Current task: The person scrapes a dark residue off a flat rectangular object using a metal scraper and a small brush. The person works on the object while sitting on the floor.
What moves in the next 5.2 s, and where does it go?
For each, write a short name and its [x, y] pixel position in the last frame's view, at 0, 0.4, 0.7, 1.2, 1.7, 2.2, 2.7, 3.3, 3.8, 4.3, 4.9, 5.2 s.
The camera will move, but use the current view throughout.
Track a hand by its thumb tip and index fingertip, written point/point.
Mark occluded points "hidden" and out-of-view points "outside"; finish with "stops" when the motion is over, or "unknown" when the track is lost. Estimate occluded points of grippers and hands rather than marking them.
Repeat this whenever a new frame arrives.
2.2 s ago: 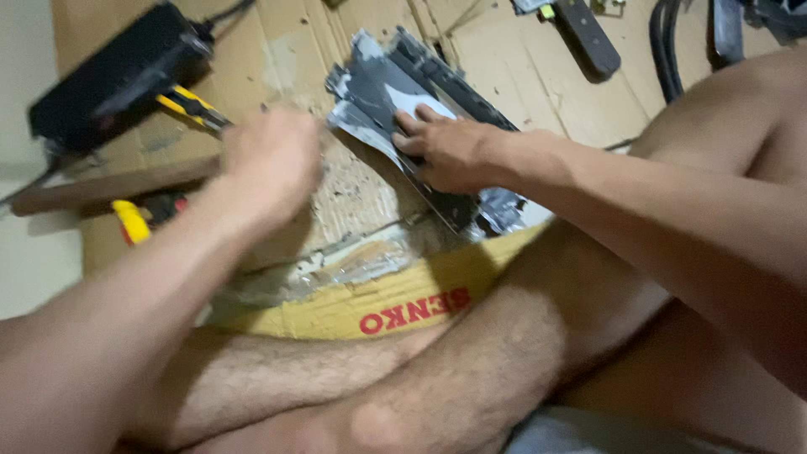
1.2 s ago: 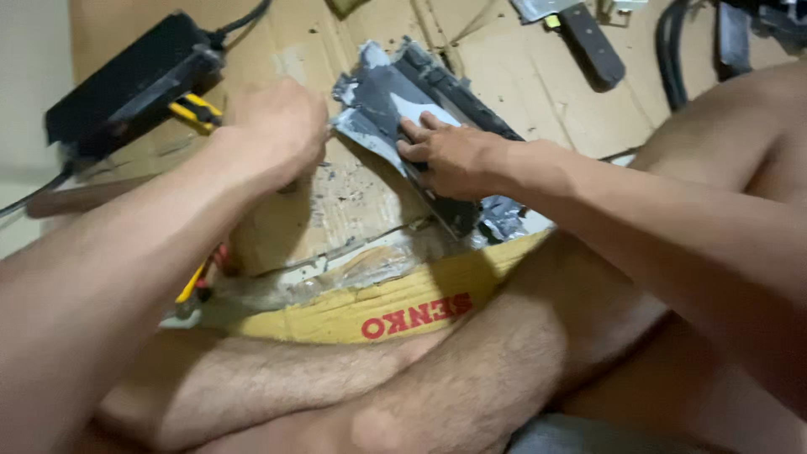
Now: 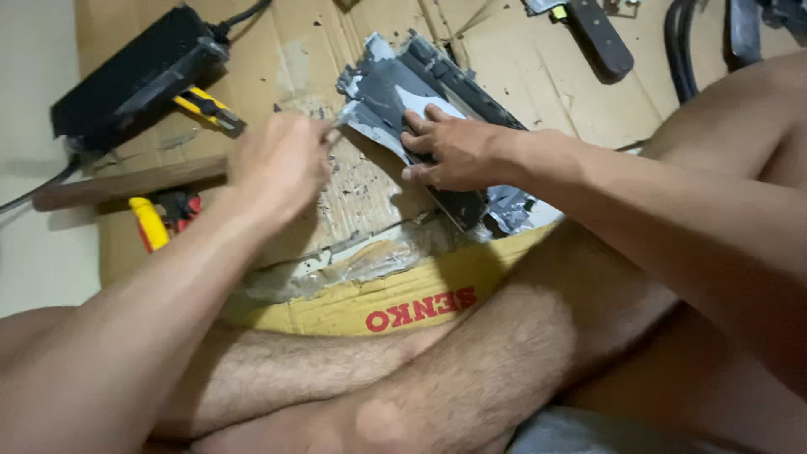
left hand: [319, 160]/[326, 166] [335, 166]/[346, 172] [333, 153]/[334, 157] [334, 170]/[349, 174] [325, 140]/[330, 147] [331, 152]/[329, 166] [336, 159]/[343, 166] [318, 157]/[327, 157] [355, 159]/[362, 163] [340, 159]/[348, 162] [329, 148]/[335, 151] [339, 162]/[345, 170]

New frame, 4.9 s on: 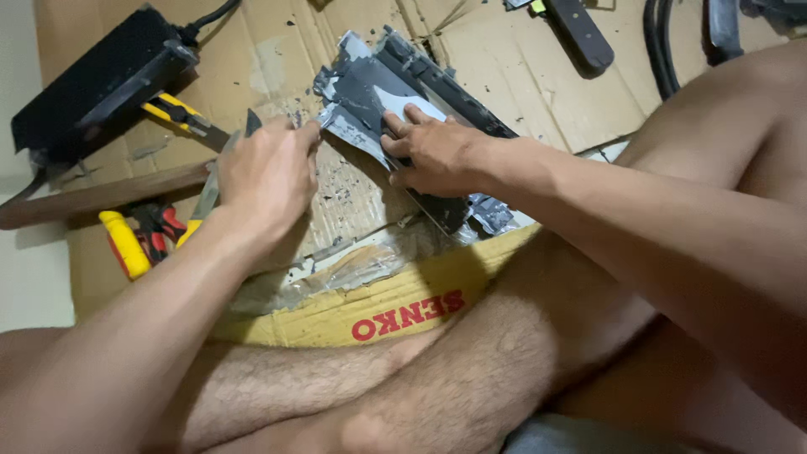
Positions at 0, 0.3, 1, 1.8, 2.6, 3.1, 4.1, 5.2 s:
orange-handled screwdriver: [322, 124] hidden hidden hidden [361, 153] [363, 170] [369, 205] [359, 186]
left hand: [304, 148]/[312, 151] [316, 162]/[323, 170] [311, 162]/[316, 173] [332, 146]/[327, 157] [324, 176]/[349, 164] [349, 202]/[370, 177] [369, 260]/[356, 201] [317, 213]/[336, 194]
right hand: [392, 174]/[382, 146] [391, 178]/[383, 145] [393, 177]/[382, 145] [398, 179]/[382, 137] [440, 88]/[409, 78] [448, 116]/[451, 110] [414, 159]/[440, 103] [410, 154]/[437, 97]

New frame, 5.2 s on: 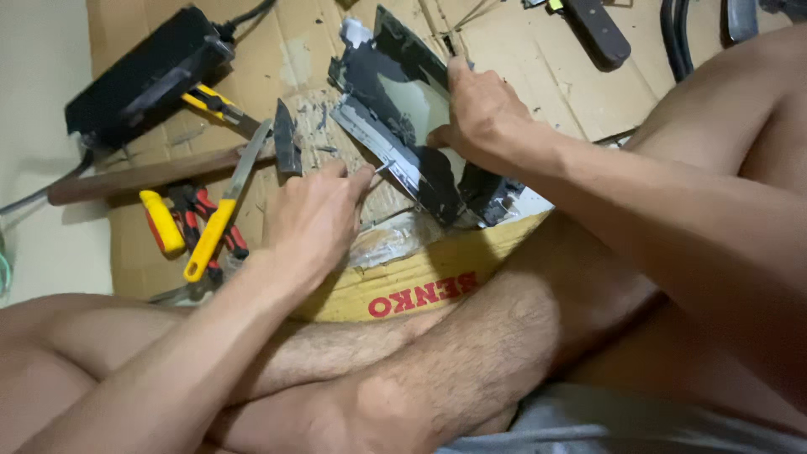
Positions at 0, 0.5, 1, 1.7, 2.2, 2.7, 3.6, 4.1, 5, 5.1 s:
orange-handled screwdriver: [380, 170] [360, 153] [374, 163] [356, 154] [375, 175] [393, 196] [378, 168] [379, 177] [335, 220] [345, 232]
crumpled strip of clear tape: [376, 245] [376, 245] [376, 245] [376, 245] [376, 245] [376, 245] [376, 245] [376, 245] [349, 235] [348, 230]
left hand: [340, 195]/[358, 178] [309, 190]/[341, 168] [325, 201]/[351, 183] [328, 186]/[334, 173] [354, 219]/[382, 198] [361, 228]/[376, 195] [335, 203]/[363, 177] [351, 212]/[363, 189] [342, 230]/[344, 225] [364, 242]/[354, 224]
right hand: [429, 143]/[456, 88] [432, 141]/[452, 89] [431, 144]/[455, 87] [425, 149]/[453, 91] [425, 143]/[454, 86] [427, 146]/[456, 92] [423, 142]/[456, 81] [425, 139]/[452, 91] [413, 144]/[468, 71] [408, 159]/[430, 44]

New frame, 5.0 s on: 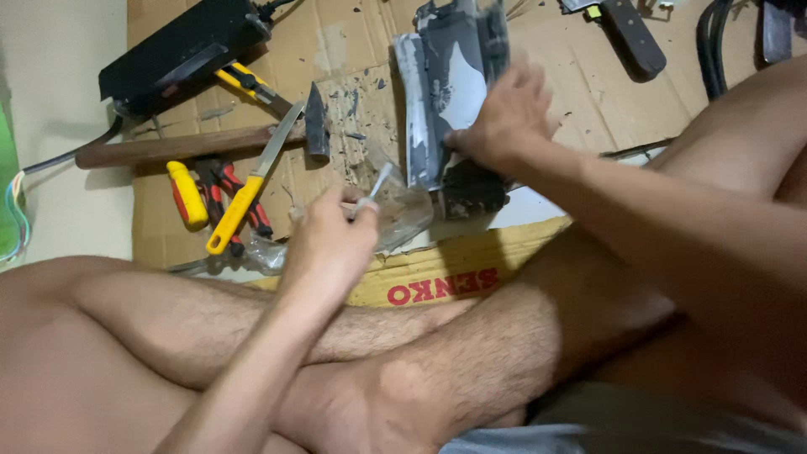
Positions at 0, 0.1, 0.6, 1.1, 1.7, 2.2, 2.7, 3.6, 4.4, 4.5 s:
orange-handled screwdriver: [366, 203] [373, 216] [352, 204] [156, 154] [351, 206] [209, 239] [227, 246] [405, 206] [407, 160] [413, 162]
crumpled strip of clear tape: [388, 214] [387, 210] [382, 195] [171, 146] [358, 155] [251, 237] [287, 250] [266, 251] stops
left hand: [373, 213]/[373, 210] [392, 227]/[382, 210] [374, 209]/[382, 218] [194, 163]/[144, 164] [353, 229]/[322, 181] [171, 264]/[169, 265] [197, 263]/[214, 266] [405, 222]/[397, 196] [410, 170]/[409, 156] [416, 173]/[424, 161]
right hand: [444, 137]/[506, 69] [437, 152]/[471, 38] [428, 165]/[445, 107] [481, 101]/[529, 69] [435, 127]/[427, 97] [413, 147]/[410, 130] [465, 116]/[501, 67] [432, 178]/[421, 99] [428, 177]/[414, 106] [431, 179]/[415, 116]

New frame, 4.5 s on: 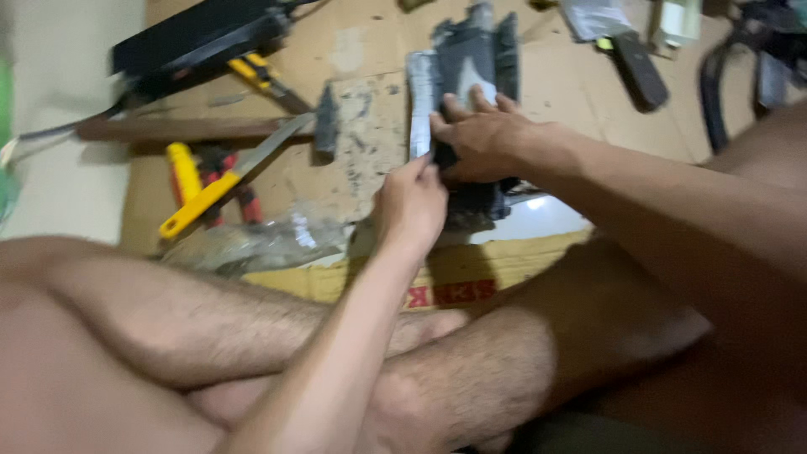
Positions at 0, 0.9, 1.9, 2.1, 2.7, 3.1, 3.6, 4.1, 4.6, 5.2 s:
orange-handled screwdriver: [427, 160] [418, 194] [420, 167] [419, 183] [413, 182] [417, 184] [417, 160] [415, 177] stops
left hand: [430, 170]/[438, 161] [418, 204]/[412, 190] [419, 181]/[414, 162] [426, 213]/[415, 184] [411, 194]/[405, 177] [417, 193]/[413, 177] [417, 168]/[425, 163] [413, 185]/[407, 167] stops

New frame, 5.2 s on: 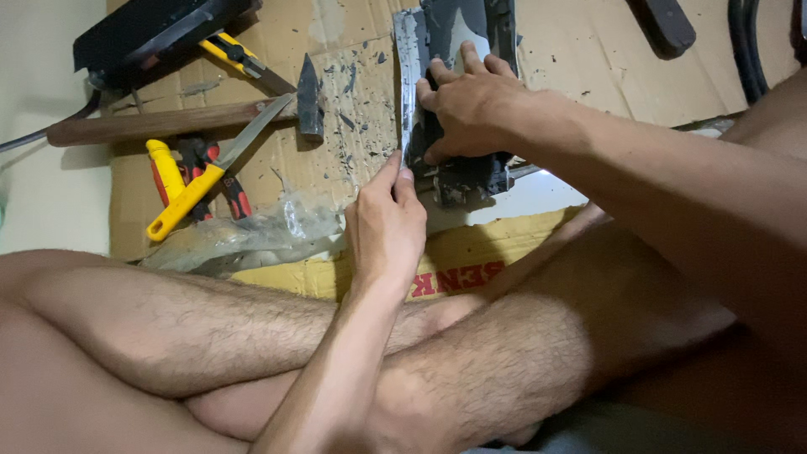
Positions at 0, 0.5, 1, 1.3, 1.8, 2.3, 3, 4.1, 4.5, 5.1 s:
orange-handled screwdriver: [402, 164] [407, 154] [372, 117] [374, 96] [368, 103] [385, 112] [383, 147] [355, 221] stops
yellow-handled knife: [218, 166] [218, 166] [218, 166] [218, 166] hidden hidden hidden [313, 113] [294, 108] [296, 113]
crumpled strip of clear tape: [250, 236] [250, 236] [281, 231] [299, 228] [287, 232] [293, 226] [292, 234] [276, 237] stops
left hand: [402, 174]/[399, 153] [407, 168]/[401, 147] [372, 137]/[376, 107] [374, 108]/[375, 85] [357, 109]/[355, 111] [371, 123]/[363, 132] [383, 160]/[377, 156] [377, 99]/[347, 129] [369, 98]/[334, 125] [375, 118]/[336, 126]

